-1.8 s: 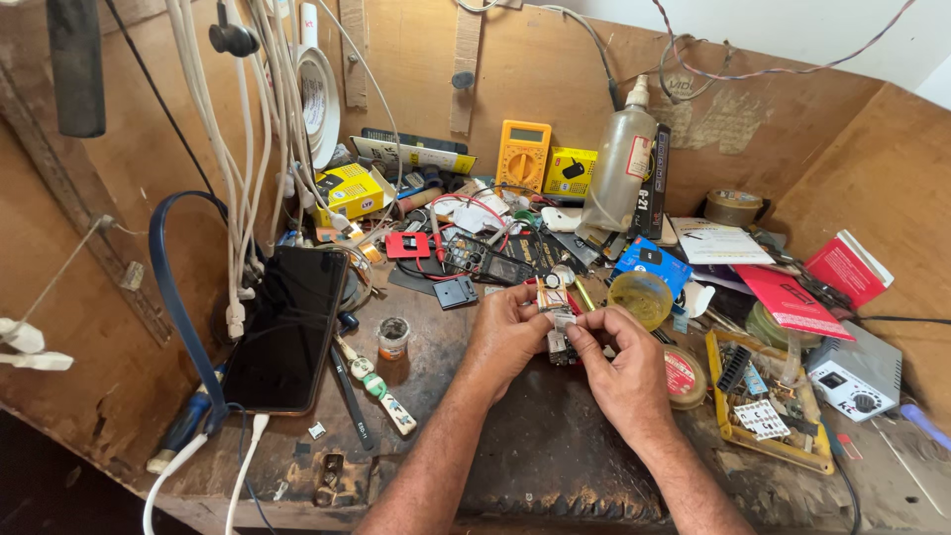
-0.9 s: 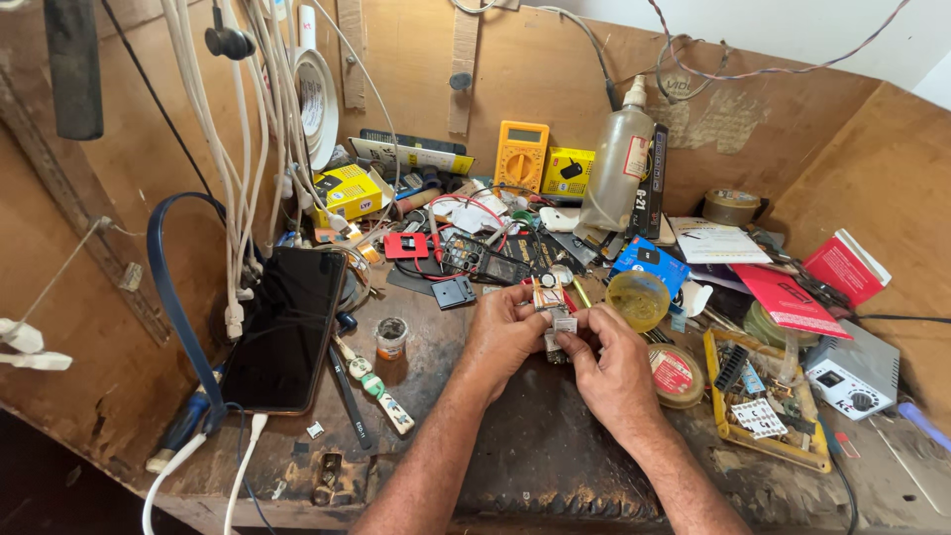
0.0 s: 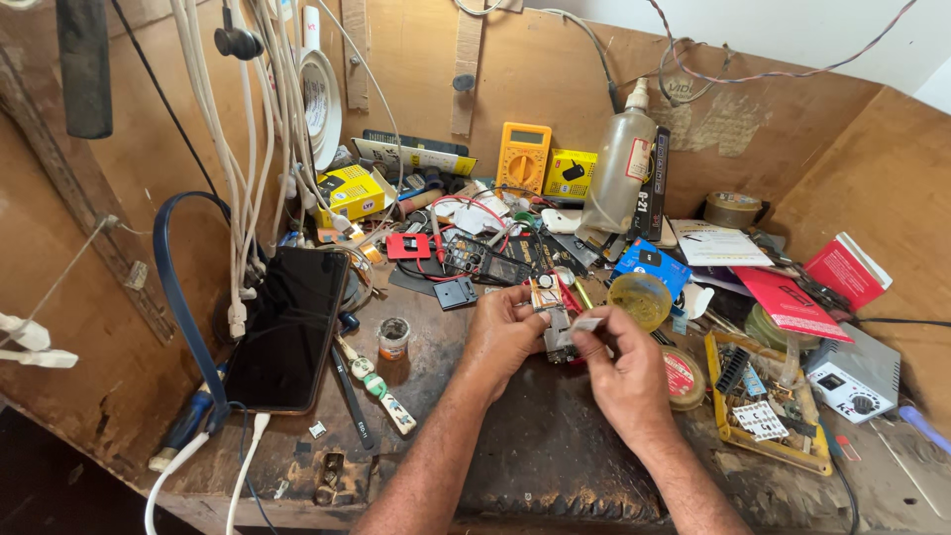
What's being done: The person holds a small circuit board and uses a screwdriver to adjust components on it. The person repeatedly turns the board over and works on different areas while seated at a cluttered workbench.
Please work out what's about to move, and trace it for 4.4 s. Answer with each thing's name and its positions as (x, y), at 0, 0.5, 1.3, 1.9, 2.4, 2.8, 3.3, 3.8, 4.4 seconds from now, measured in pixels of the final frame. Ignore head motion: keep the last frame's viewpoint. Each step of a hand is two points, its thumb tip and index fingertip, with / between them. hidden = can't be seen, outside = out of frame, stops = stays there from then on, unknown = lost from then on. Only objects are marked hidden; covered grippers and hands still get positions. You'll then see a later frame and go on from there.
small phone circuit board: (553, 318) (551, 318) (553, 318) (546, 324) (547, 325) (541, 306) (539, 304) (543, 303) (534, 302)
small white square label: (585, 322) (605, 308) (607, 297) (688, 242) (655, 263) stops
left hand: (547, 316)/(552, 294) (522, 283)/(546, 295) (518, 280)/(544, 289) (518, 289)/(540, 298) (529, 300)/(539, 295) (511, 283)/(530, 288) (511, 273)/(530, 280) (531, 289)/(536, 281) (514, 278)/(527, 279)
right hand: (573, 336)/(575, 327) (594, 321)/(602, 313) (600, 311)/(608, 299) (684, 254)/(688, 258) (659, 269)/(679, 263) (551, 331)/(582, 301) (546, 332)/(565, 302) (551, 332)/(569, 300) (562, 325)/(564, 302)

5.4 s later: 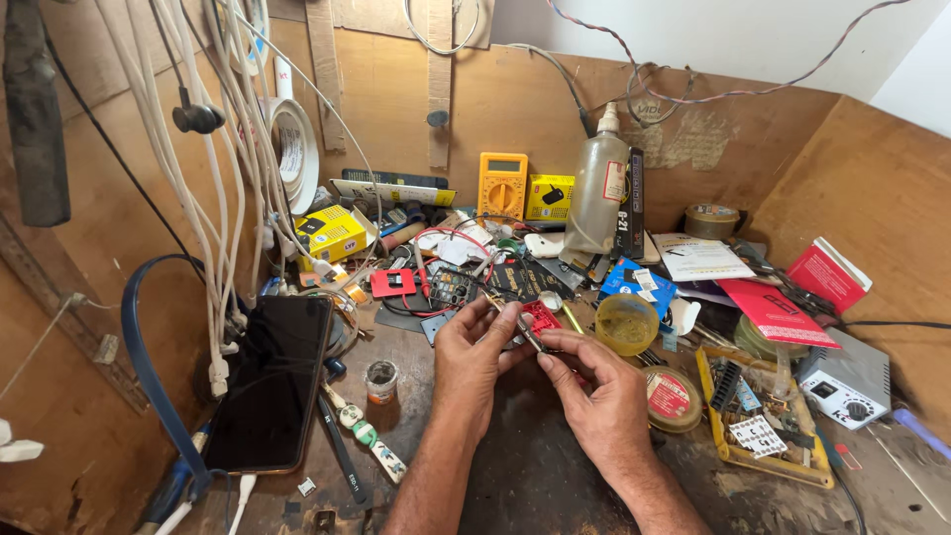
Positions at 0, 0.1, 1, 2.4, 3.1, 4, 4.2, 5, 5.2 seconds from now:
small phone circuit board: (517, 324) (517, 324) (514, 335) (520, 340) (516, 321) (505, 318) (503, 324) (487, 314) (492, 314)
red phone housing: (550, 333) (550, 333) (550, 333) (550, 333) (550, 333) (550, 333) (550, 333) (534, 299) (532, 303)
left hand: (510, 307)/(498, 295) (512, 306)/(504, 295) (514, 319)/(509, 306) (524, 327)/(517, 309) (524, 322)/(510, 305) (515, 319)/(513, 305) (505, 309)/(503, 301) (493, 306)/(489, 296) (497, 308)/(492, 294)
right hand: (544, 359)/(545, 337) (545, 359)/(544, 336) (543, 359)/(544, 345) (555, 358)/(559, 349) (524, 362)/(531, 344) (523, 345)/(528, 335) (565, 347)/(572, 338) (535, 324)/(543, 321) (542, 345)/(550, 332)

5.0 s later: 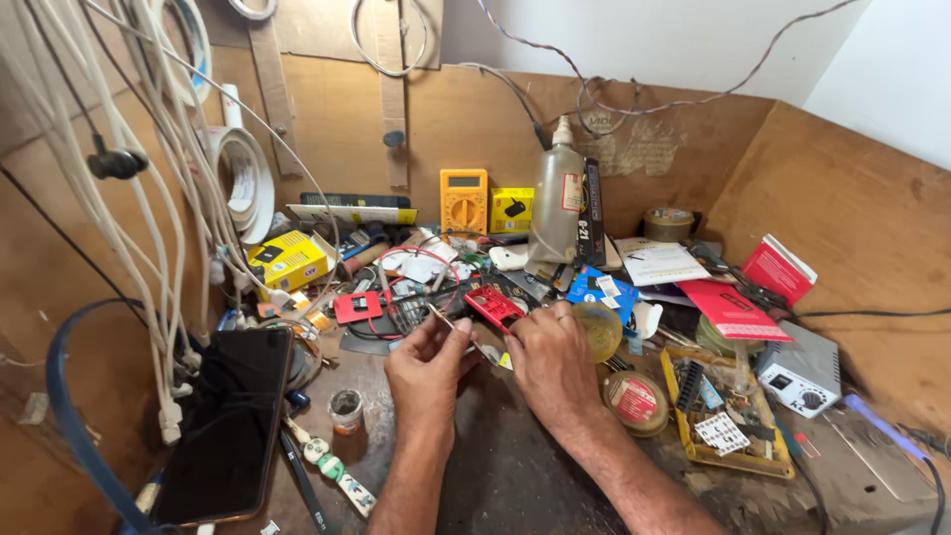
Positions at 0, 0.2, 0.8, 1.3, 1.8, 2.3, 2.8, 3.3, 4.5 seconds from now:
metal tweezers with white and yellow label: (507, 361) (507, 361) (509, 373) (526, 367) (519, 379) (513, 378) stops
left hand: (465, 322)/(460, 312) (469, 325)/(464, 310) (469, 328)/(472, 322) stops
right hand: (507, 338)/(515, 334) (516, 358)/(523, 345) (513, 374)/(532, 368) (520, 361)/(519, 340) (509, 372)/(509, 357) (508, 367)/(510, 353) (504, 368)/(504, 352) (507, 366)/(508, 350) (499, 369)/(500, 354)

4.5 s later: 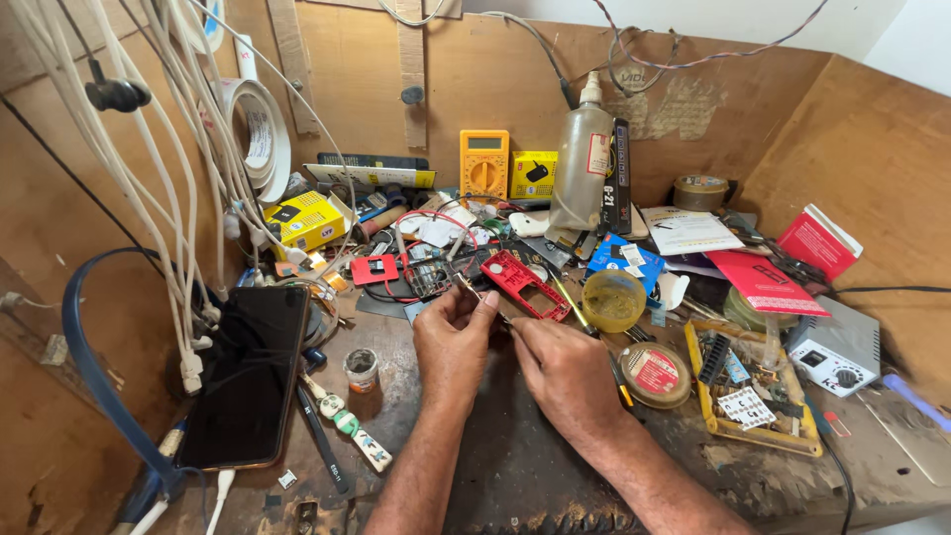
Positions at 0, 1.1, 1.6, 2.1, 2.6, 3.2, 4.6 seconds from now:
metal tweezers with white and yellow label: (520, 328) (529, 328) (529, 328) (541, 321) (554, 324) (543, 337) (540, 335)
left hand: (492, 293)/(488, 292) (492, 298)/(488, 292) (493, 297)/(489, 290) (495, 296)/(487, 285) (478, 290)/(479, 273) stops
right hand: (514, 337)/(516, 323) (516, 325)/(520, 317) (514, 326)/(518, 316) (528, 315)/(530, 305) (537, 316)/(538, 310) (524, 330)/(526, 319) (522, 331)/(524, 321)

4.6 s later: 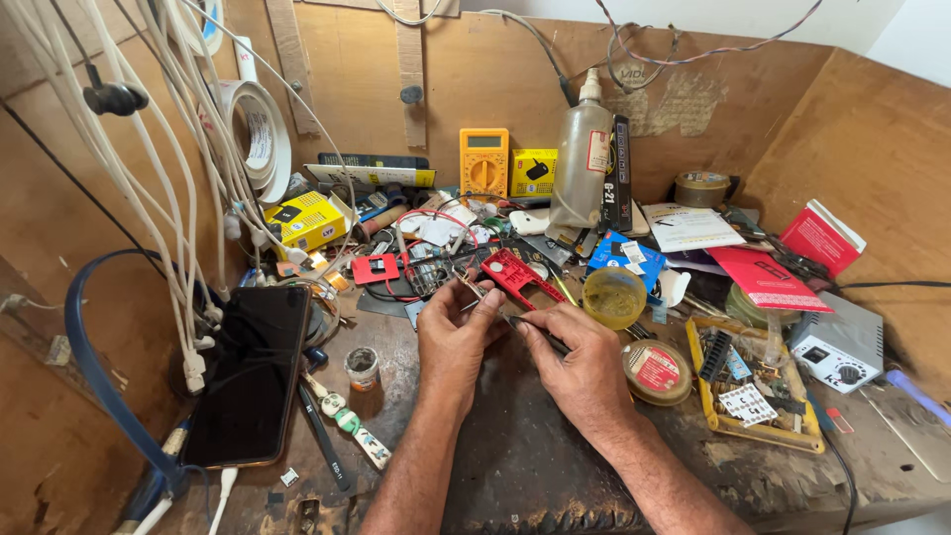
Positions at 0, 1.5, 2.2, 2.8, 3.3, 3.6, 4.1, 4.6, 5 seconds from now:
small phone circuit board: (483, 299) (481, 300) (485, 298) (488, 304) (494, 290) (499, 291) (507, 293) (508, 297) (511, 301)
metal tweezers with white and yellow label: (541, 333) (539, 334) (525, 328) (554, 317) (563, 316) (562, 318) (557, 322) hidden hidden
left hand: (493, 293)/(480, 273) (491, 295)/(479, 278) (494, 292)/(488, 282) (489, 295)/(478, 274) (478, 285)/(491, 260) (484, 285)/(500, 259) (492, 288)/(511, 260) (491, 289)/(512, 273) (496, 293)/(516, 279)
right hand: (523, 329)/(526, 319) (519, 330)/(523, 320) (518, 330)/(518, 319) (539, 310)/(543, 299) (548, 306)/(552, 296) (544, 311)/(546, 300) (544, 319)/(547, 306) (537, 323)/(539, 305) (541, 326)/(537, 301)

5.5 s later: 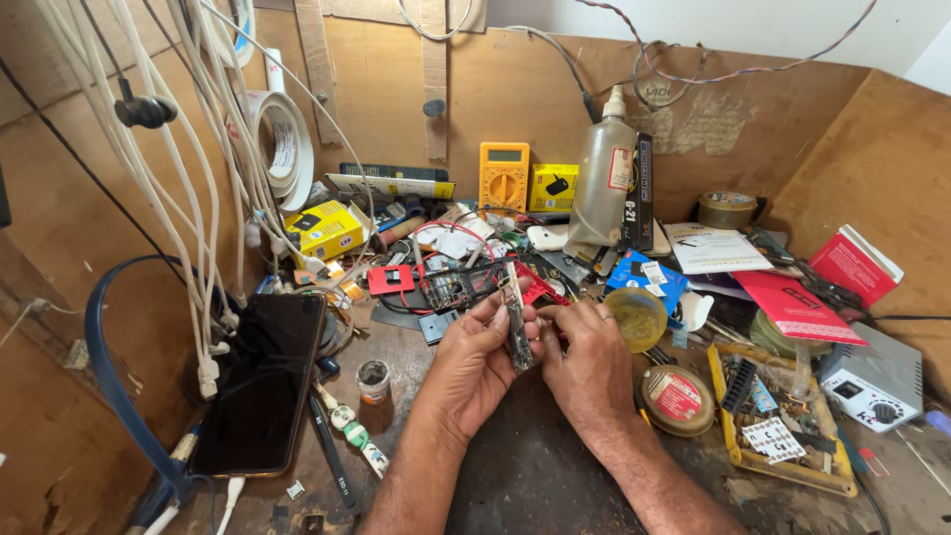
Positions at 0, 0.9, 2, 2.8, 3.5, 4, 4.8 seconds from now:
small phone circuit board: (516, 317) (511, 302) (502, 306) (505, 304) (502, 301) (502, 302) (481, 308)
left hand: (508, 303)/(527, 279) (477, 295)/(507, 289) (504, 305)/(496, 285) (501, 299)/(486, 280) (507, 304)/(488, 273) (503, 302)/(485, 277) (497, 301)/(481, 293)
right hand: (543, 327)/(546, 314) (525, 331)/(533, 302) (532, 331)/(532, 301) (537, 328)/(531, 305) (542, 327)/(533, 302) (538, 328)/(528, 303) (548, 313)/(545, 292)

